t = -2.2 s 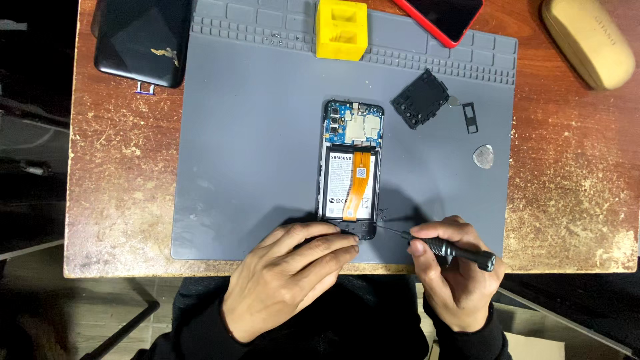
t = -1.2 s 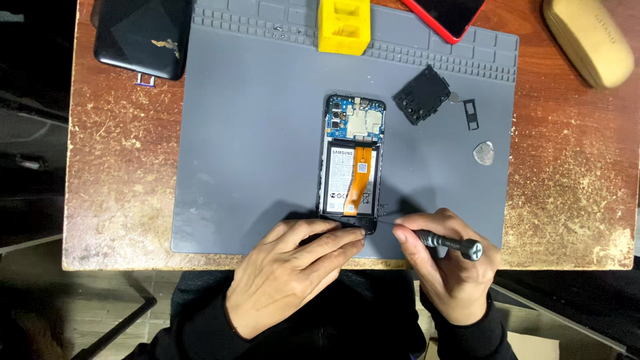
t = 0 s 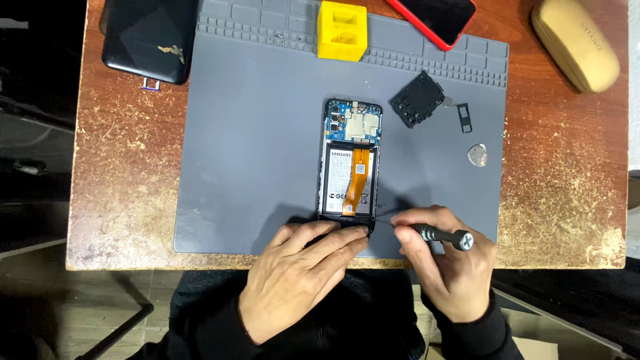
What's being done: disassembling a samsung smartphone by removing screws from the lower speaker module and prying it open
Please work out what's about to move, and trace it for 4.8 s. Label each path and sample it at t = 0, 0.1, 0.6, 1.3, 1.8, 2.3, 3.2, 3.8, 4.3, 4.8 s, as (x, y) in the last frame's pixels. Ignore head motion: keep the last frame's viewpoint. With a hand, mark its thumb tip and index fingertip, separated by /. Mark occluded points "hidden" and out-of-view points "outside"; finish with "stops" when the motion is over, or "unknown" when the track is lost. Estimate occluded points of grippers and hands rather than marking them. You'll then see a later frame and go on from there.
dark metal precision screwdriver: (430, 233) (428, 232) (452, 216) (451, 214) (451, 213) (429, 217) (404, 211) stops
right hand: (399, 232)/(404, 220) (407, 235)/(399, 219) (436, 207)/(435, 208) (433, 206)/(432, 215) (435, 204)/(433, 210) (411, 211)/(409, 213) (385, 209)/(383, 209) stops

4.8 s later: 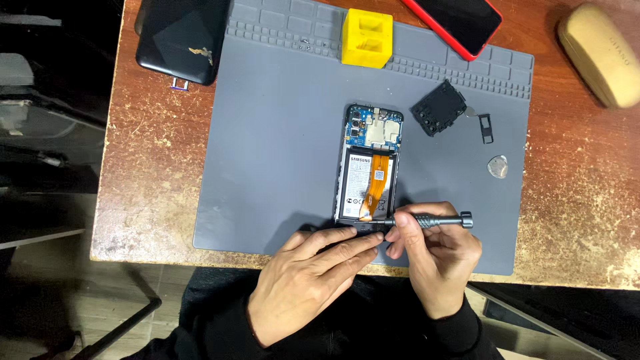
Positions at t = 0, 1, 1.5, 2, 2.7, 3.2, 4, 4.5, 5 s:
dark metal precision screwdriver: (422, 220) (414, 230) (406, 227) (397, 231) (397, 232) (399, 227) (391, 232) (458, 228) (464, 224)
left hand: (356, 265)/(378, 247) (357, 267)/(372, 253) (379, 229)/(369, 216) (377, 232)/(369, 220) (374, 230)/(366, 222) (379, 238)/(373, 210) (365, 229)/(369, 221) (355, 230)/(358, 205) (340, 232)/(342, 211)
right hand: (401, 214)/(401, 217) (381, 219)/(397, 220) (371, 223)/(401, 222) (366, 229)/(381, 206) (366, 227)/(390, 217) (375, 233)/(380, 219) (364, 237)/(383, 219) (421, 223)/(426, 219) (459, 217)/(451, 229)

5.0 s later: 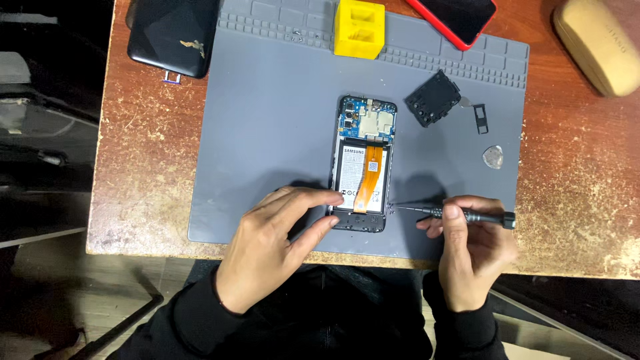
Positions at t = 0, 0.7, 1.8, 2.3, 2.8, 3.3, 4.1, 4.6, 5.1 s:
dark metal precision screwdriver: (460, 214) (458, 211) (452, 208) (453, 208) (451, 210) (433, 208) (406, 208) (400, 213) (402, 215)
left hand: (334, 222)/(337, 201) (333, 220)/(335, 200) (338, 220)/(342, 201) (380, 211)/(386, 199) (389, 215)/(387, 200) (363, 213)/(357, 205) (328, 210)/(329, 198) (325, 212)/(326, 202) (326, 212)/(326, 206)
right hand: (455, 207)/(447, 219) (451, 205)/(446, 214) (443, 201)/(439, 210) (445, 201)/(442, 207) (448, 202)/(436, 208) (431, 201)/(422, 203) (395, 202)/(395, 201) (389, 208)/(392, 206) (388, 211)/(392, 208)

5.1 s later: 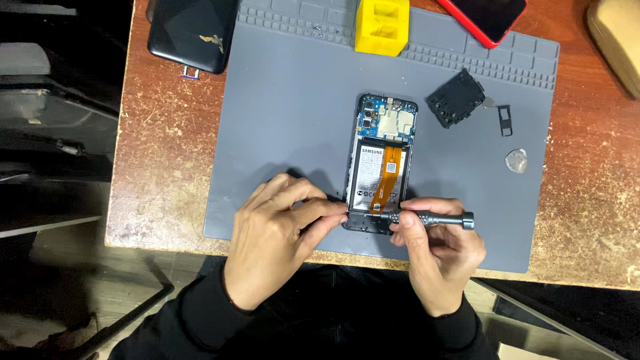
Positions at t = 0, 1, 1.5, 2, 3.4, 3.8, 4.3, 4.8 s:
dark metal precision screwdriver: (420, 218) (417, 219) (415, 218) (416, 222) (384, 214) (384, 209) (372, 207) (371, 222)
left hand: (343, 214)/(342, 207) (343, 217)/(342, 204) (342, 215)/(342, 206) (343, 215)/(342, 206) (360, 220)/(352, 204) (361, 219)/(354, 203) (355, 219)/(360, 201) (359, 229)/(363, 202)
right hand: (405, 214)/(409, 211) (404, 215)/(406, 212) (400, 215)/(405, 211) (399, 217)/(407, 208) (355, 213)/(384, 205) (359, 211)/(381, 199) (353, 214)/(367, 205) (349, 223)/(361, 211)

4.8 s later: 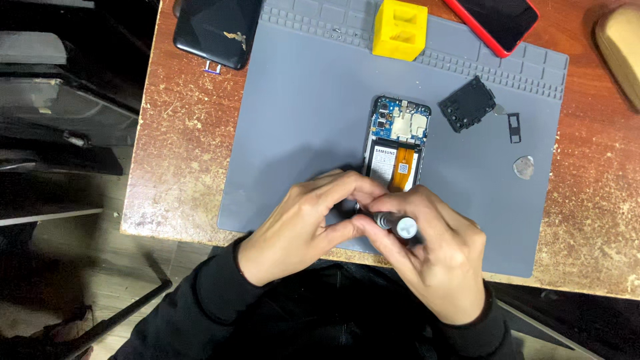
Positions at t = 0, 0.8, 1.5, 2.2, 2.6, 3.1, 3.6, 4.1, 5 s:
dark metal precision screwdriver: (385, 220) (411, 217) (413, 208) (429, 230) (421, 249) (421, 255) (417, 259) (414, 265) (413, 264)
left hand: (375, 225)/(379, 200) (355, 208)/(354, 173) (340, 198)/(336, 185) (342, 206)/(339, 192) (354, 231)/(348, 209) (355, 226)/(349, 213) (352, 222)/(348, 213) (353, 221)/(348, 214) (354, 220)/(351, 210)
right hand: (364, 221)/(376, 209) (377, 210)/(399, 206) (389, 203)/(394, 199) (403, 223)/(408, 214) (400, 243)/(407, 237) (402, 246)/(405, 241) (396, 250)/(402, 243) (394, 253)/(397, 249) (393, 251)/(394, 249)

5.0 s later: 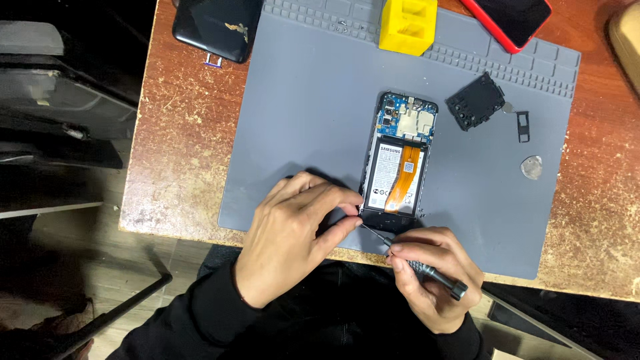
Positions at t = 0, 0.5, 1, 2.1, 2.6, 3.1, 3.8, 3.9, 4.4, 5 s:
dark metal precision screwdriver: (417, 265) (423, 259) (422, 256) (392, 240) (399, 238) (400, 241) (414, 240) (460, 238) (497, 230) (493, 228)
left hand: (357, 218)/(354, 208) (356, 215)/(356, 210) (355, 214)/(354, 209) (374, 231)/(376, 219) (381, 235)/(385, 212) (377, 233)/(379, 219) (384, 240)/(393, 207) (383, 233)/(385, 205) (379, 226)/(378, 207) (381, 228)/(380, 209)
right hand: (397, 251)/(398, 249) (403, 250)/(407, 242) (400, 246)/(404, 239) (361, 244)/(386, 225) (376, 245)/(383, 223) (372, 234)/(398, 224) (374, 249)/(399, 228) (414, 237)/(428, 224) (482, 222)/(478, 222) (475, 221)/(475, 220)

